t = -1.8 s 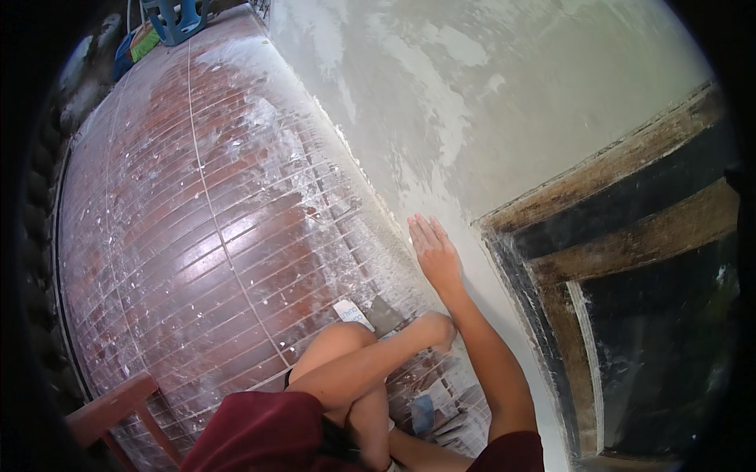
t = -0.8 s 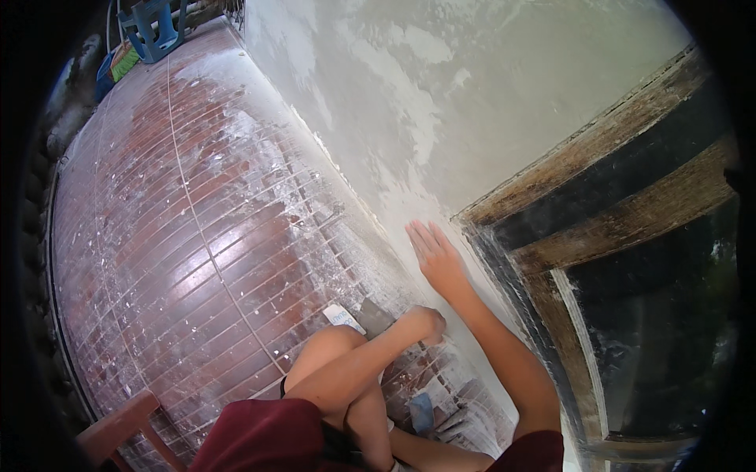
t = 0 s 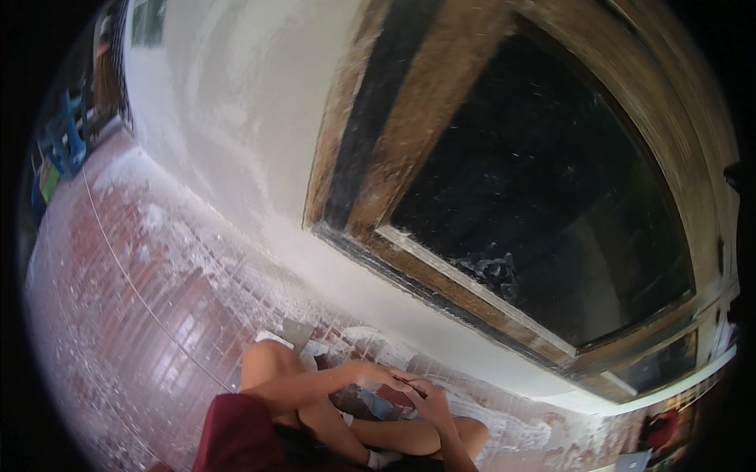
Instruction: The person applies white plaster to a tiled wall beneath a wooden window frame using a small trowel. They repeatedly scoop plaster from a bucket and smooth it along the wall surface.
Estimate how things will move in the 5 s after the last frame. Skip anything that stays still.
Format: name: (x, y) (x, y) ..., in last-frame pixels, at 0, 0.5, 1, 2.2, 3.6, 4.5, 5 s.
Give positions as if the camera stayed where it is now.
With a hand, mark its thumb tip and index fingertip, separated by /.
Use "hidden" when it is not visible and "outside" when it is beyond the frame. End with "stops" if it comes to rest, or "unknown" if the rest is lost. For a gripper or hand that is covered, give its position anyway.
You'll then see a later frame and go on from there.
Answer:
reddish-brown sanding pad: (396, 394) hidden hidden hidden hidden (533, 386) (519, 389)
left hand: (410, 386)/(426, 385) (350, 332)/(354, 319) (314, 250)/(295, 243) (470, 356)/(460, 345) (310, 338)/(307, 331) (380, 391)/(376, 389) (363, 391)/(364, 391)
right hand: (405, 387)/(405, 383) (464, 415)/(468, 407) (484, 446)/(483, 442) (490, 441)/(495, 436) (575, 388)/(573, 391) (543, 388)/(544, 390) (528, 389)/(526, 390)

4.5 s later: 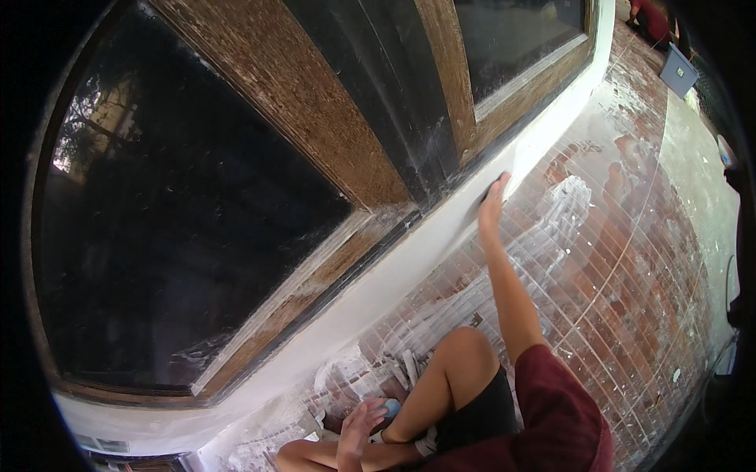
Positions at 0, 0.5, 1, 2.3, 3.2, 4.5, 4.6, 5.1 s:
reddish-brown sanding pad: (488, 192) (494, 198) hidden (415, 387) (346, 435) (364, 430) (365, 429) (370, 424)
left hand: (362, 406)/(372, 398) (364, 412)/(373, 404) (361, 416)/(368, 407) (322, 434)/(331, 411) (332, 439)/(328, 420) (354, 425)/(357, 406) (376, 426)/(367, 402) (351, 426)/(363, 408)
right hand: (497, 182)/(505, 173) (498, 189)/(503, 186) (512, 142)/(522, 138) (424, 371)/(415, 369) (356, 436)/(366, 422) (351, 421)/(340, 403) (352, 412)/(342, 394) (393, 359)/(386, 353)

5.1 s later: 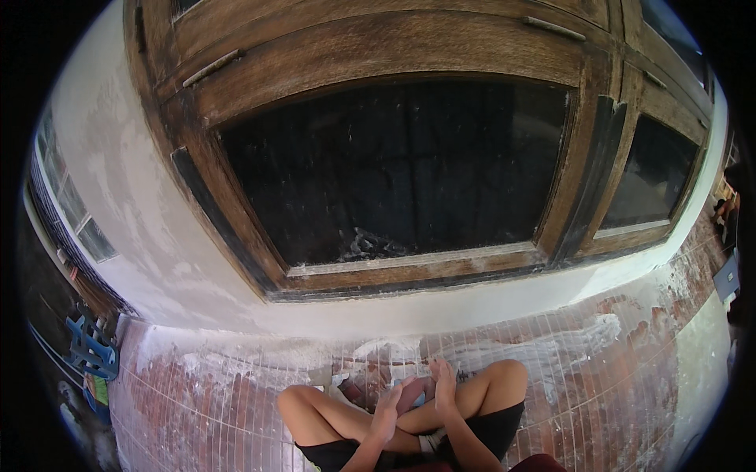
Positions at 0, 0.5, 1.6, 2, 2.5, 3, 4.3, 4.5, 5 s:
reddish-brown sanding pad: (412, 394) (417, 375) (393, 416) (438, 405) (480, 347) (579, 292) (582, 273) hidden hidden
left hand: (399, 386)/(413, 379) (398, 365)/(389, 350) (335, 361)/(348, 346) (434, 389)/(455, 381) (484, 349)/(483, 341) (575, 300)/(590, 292) (569, 282)/(587, 274) (575, 280)/(592, 271) (556, 291)/(574, 282)
right hand: (445, 362)/(436, 358) (423, 369)/(415, 361) (400, 407)/(389, 410) (443, 392)/(435, 394) (584, 392)/(579, 389) unknown

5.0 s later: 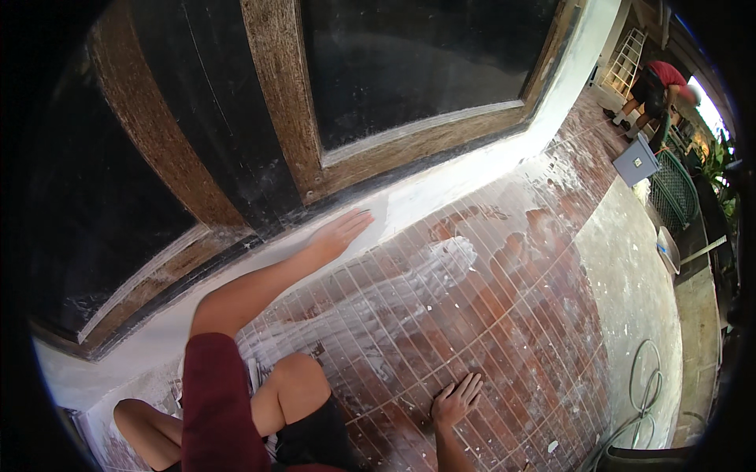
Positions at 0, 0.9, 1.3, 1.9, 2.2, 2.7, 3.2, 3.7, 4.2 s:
reddish-brown sanding pad: hidden hidden hidden (378, 219) (337, 247) hidden hidden hidden hidden
left hand: (349, 237)/(371, 218) (362, 224)/(382, 204) (328, 246)/(348, 225) (369, 235)/(388, 219) (328, 258)/(351, 245) (362, 252)/(379, 238) (279, 292)/(303, 279) (381, 229)/(399, 212) (337, 231)/(363, 211)

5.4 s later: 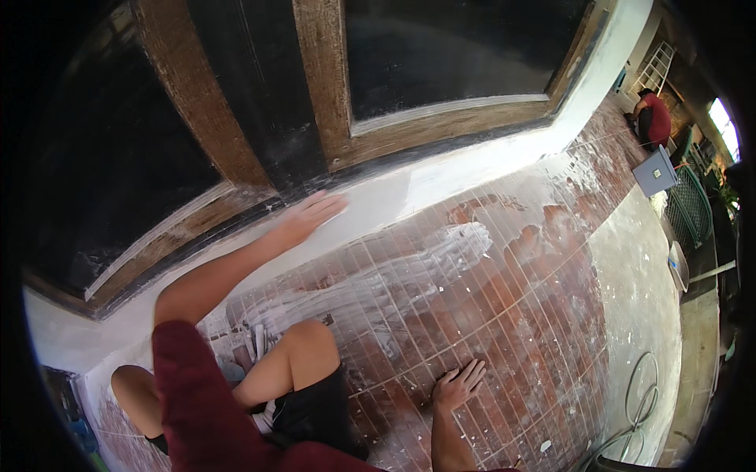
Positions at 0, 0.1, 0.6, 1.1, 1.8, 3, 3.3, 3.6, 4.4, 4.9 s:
left hand: (334, 213)/(360, 195) (301, 230)/(328, 211) (325, 230)/(355, 214) (359, 233)/(381, 221) (333, 240)/(356, 227) (290, 261)/(313, 250) (259, 271)/(281, 261) (328, 230)/(352, 214) (321, 235)/(345, 221) (315, 238)/(342, 225)

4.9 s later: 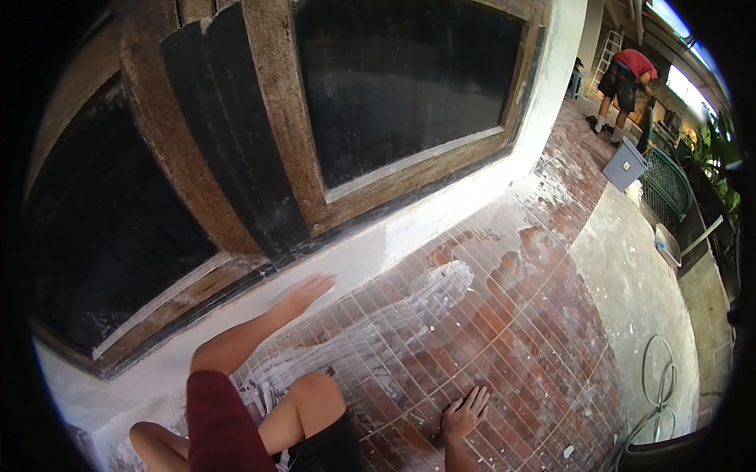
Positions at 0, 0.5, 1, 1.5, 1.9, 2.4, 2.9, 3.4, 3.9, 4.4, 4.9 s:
reddish-brown sanding pad: hidden hidden (280, 312) (362, 240) (309, 280) (375, 233) (249, 322) (241, 367) (203, 400) (199, 400) (201, 420)
left hand: (308, 297)/(331, 282) (317, 292)/(339, 276) (266, 318)/(290, 304) (345, 254)/(370, 235) (298, 286)/(321, 267) (361, 247)/(382, 226) (240, 335)/(254, 316) (233, 369)/(239, 362) (178, 370)/(185, 350) (172, 375)/(185, 356) (175, 398)/(193, 382)

